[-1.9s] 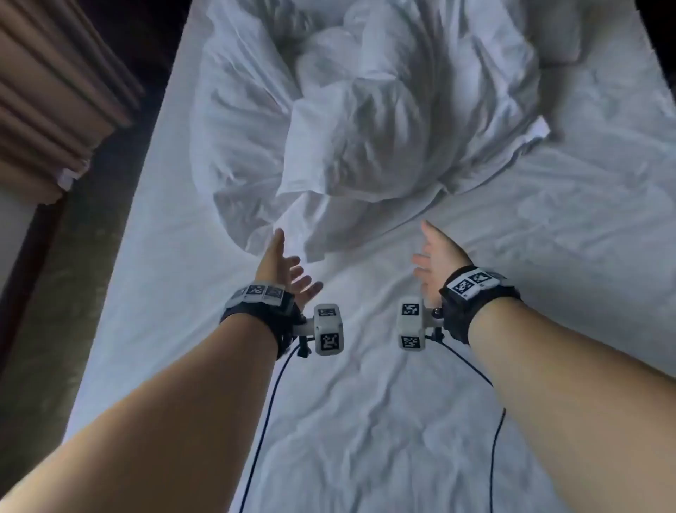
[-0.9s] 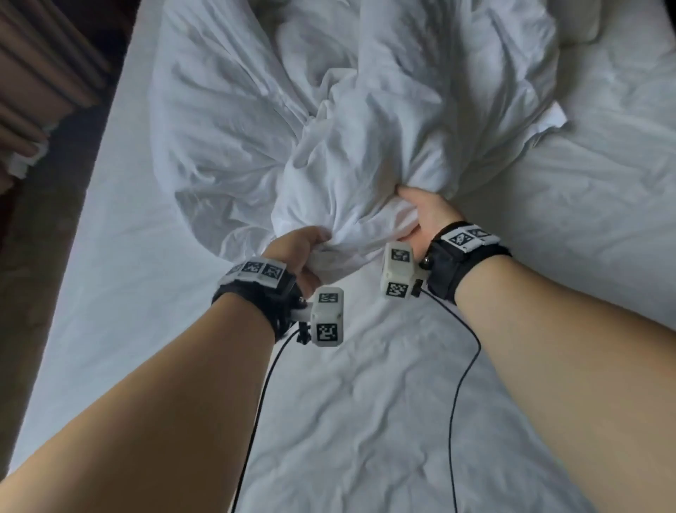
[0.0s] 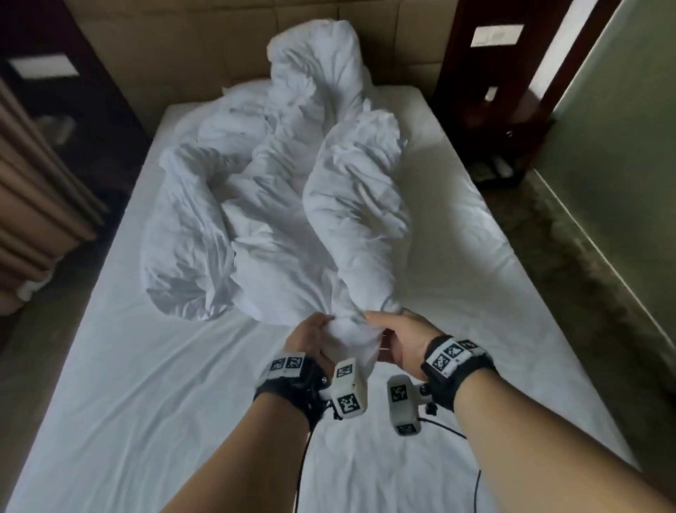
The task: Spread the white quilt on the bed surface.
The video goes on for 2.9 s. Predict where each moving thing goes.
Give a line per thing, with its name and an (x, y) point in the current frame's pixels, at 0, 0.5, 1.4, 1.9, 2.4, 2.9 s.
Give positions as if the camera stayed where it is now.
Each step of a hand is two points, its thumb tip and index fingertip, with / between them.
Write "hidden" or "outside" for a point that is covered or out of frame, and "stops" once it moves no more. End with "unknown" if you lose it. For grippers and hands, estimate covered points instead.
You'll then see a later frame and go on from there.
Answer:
white quilt: (296, 190) (329, 208) (339, 292) (404, 355) (461, 280) (534, 283)
left hand: (336, 311)/(348, 328) (297, 365)/(323, 388) (346, 492)/(347, 502) outside (533, 431)/(513, 428) (461, 503)/(492, 484)
right hand: (363, 317)/(360, 319) (398, 292)/(365, 324) (498, 402)/(490, 401) (573, 480)/(559, 471) (575, 421)/(560, 434) (489, 366)/(459, 392)

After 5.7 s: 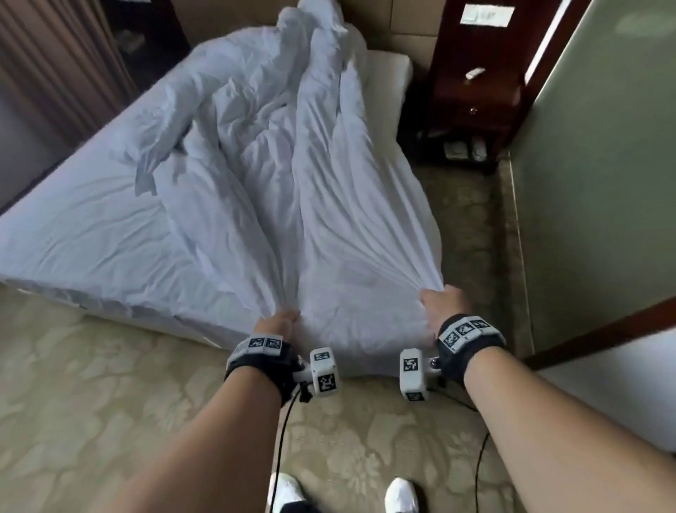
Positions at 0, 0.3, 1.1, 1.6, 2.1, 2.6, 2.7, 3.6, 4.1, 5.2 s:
white quilt: (290, 175) (305, 185) (294, 133) (294, 133) (294, 133) (284, 165) (280, 178) (218, 126) (142, 110) outside
left hand: (301, 310)/(295, 318) (301, 358)/(300, 365) outside outside (59, 152)/(63, 156) (148, 164)/(147, 168) (157, 166)/(157, 172) (9, 92)/(41, 124) outside outside
right hand: (422, 299)/(425, 304) (434, 341)/(437, 343) (157, 215)/(147, 212) (108, 176)/(100, 176) (132, 158)/(130, 159) (166, 185)/(168, 189) (164, 192)/(162, 193) (55, 153)/(59, 156) outside/(12, 153) outside

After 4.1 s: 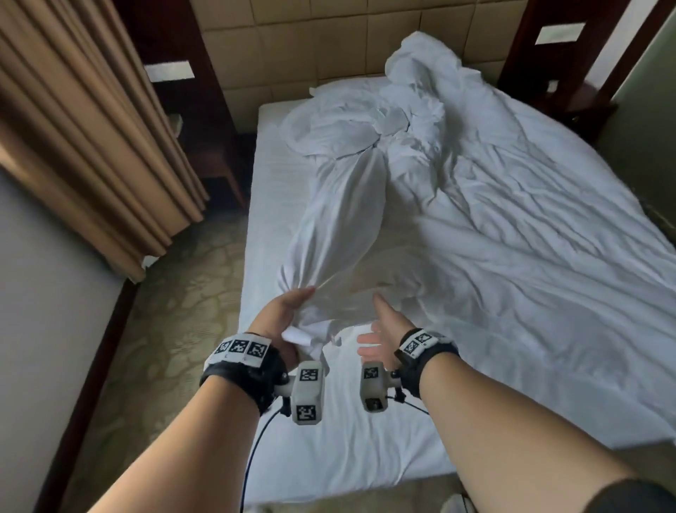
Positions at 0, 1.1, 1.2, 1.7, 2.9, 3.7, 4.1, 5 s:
white quilt: (454, 206) (350, 283) (334, 289) (233, 326) (349, 323) (349, 323) (423, 406) outside
left hand: (321, 292)/(334, 304) (81, 478)/(96, 482) (36, 502)/(82, 483) outside (228, 481)/(225, 483) (323, 459)/(330, 480) (327, 466)/(334, 472) outside
right hand: (370, 286)/(366, 318) (194, 460)/(198, 472) (172, 455)/(189, 474) outside outside (484, 462)/(483, 494) (488, 437)/(472, 445) outside

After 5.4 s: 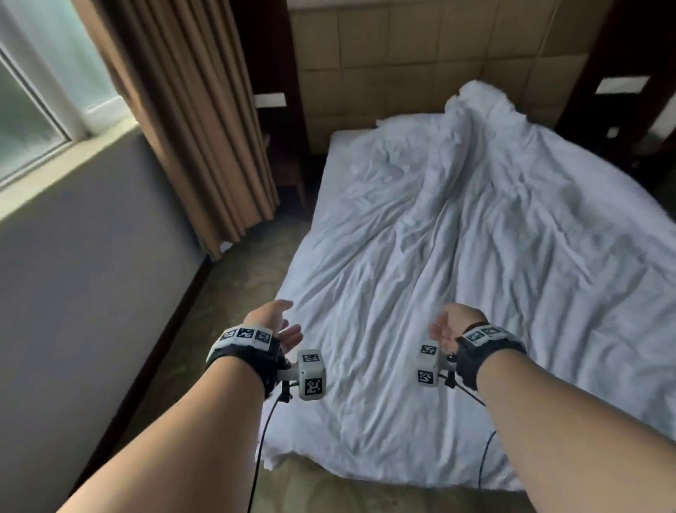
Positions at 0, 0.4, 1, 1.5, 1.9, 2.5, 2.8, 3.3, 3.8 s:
white quilt: (475, 254) (475, 254) (475, 254) (475, 254) (475, 254) (475, 254) (475, 254) (475, 254) (420, 141)
left hand: (293, 305)/(285, 311) (221, 237)/(222, 244) (183, 186)/(188, 191) (193, 152)/(193, 152) (223, 125)/(221, 128) (275, 108)/(276, 111) (295, 89)/(295, 91) (339, 91)/(336, 93) (360, 115)/(355, 124)
right hand: (441, 313)/(435, 316) (378, 229)/(372, 228) (302, 195)/(296, 193) (289, 164)/(286, 161) (302, 134)/(295, 141) (331, 132)/(328, 135) (341, 115)/(338, 117) (369, 120)/(366, 125) (368, 159)/(366, 170)

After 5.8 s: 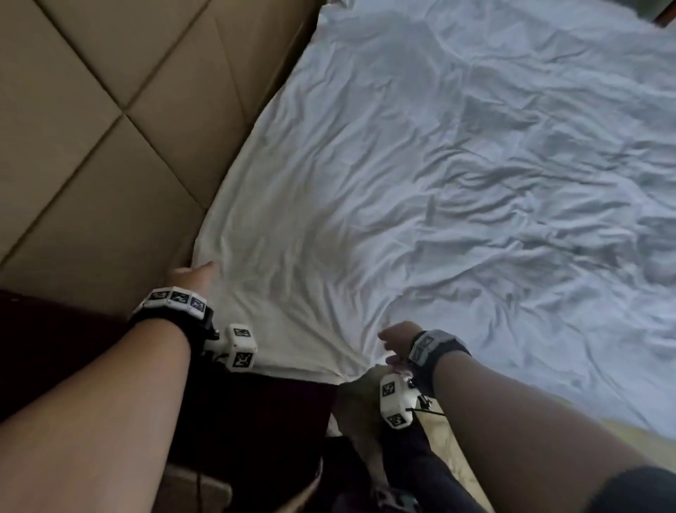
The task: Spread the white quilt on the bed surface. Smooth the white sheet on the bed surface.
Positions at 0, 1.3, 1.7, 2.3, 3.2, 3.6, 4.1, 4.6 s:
white quilt: (465, 185) (466, 261) (475, 256) (471, 170) stops
left hand: (222, 258)/(212, 282) (404, 325)/(412, 332) (394, 388)/(374, 415) (595, 362)/(582, 370) outside outside outside outside

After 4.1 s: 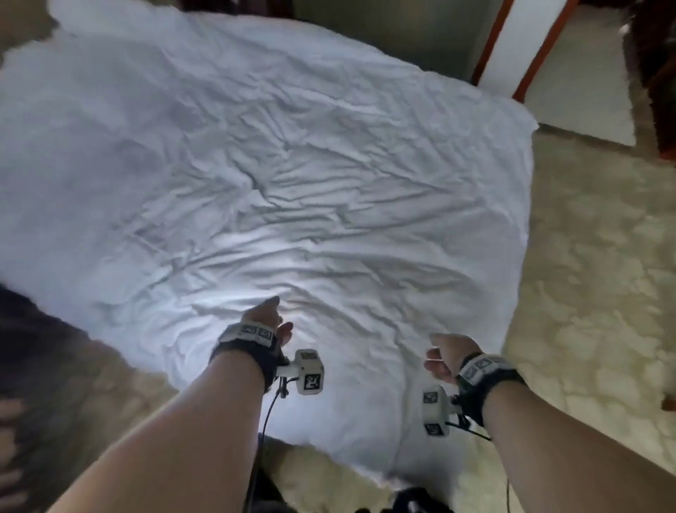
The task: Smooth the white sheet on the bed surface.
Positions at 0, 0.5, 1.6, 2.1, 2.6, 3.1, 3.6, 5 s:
white quilt: (285, 201) (285, 201) (310, 261) (261, 174) stops
left hand: (280, 301)/(281, 306) outside (442, 483)/(456, 495) (498, 498)/(525, 507) (612, 215)/(614, 243) (618, 24)/(621, 50) (572, 13)/(580, 26) (509, 49)/(519, 49)
right hand: (431, 340)/(430, 348) (398, 393)/(401, 400) (469, 444)/(413, 430) (530, 399)/(485, 373) (631, 165)/(593, 135) (655, 39)/(637, 32) (633, 25)/(625, 19) (494, 23)/(479, 31)

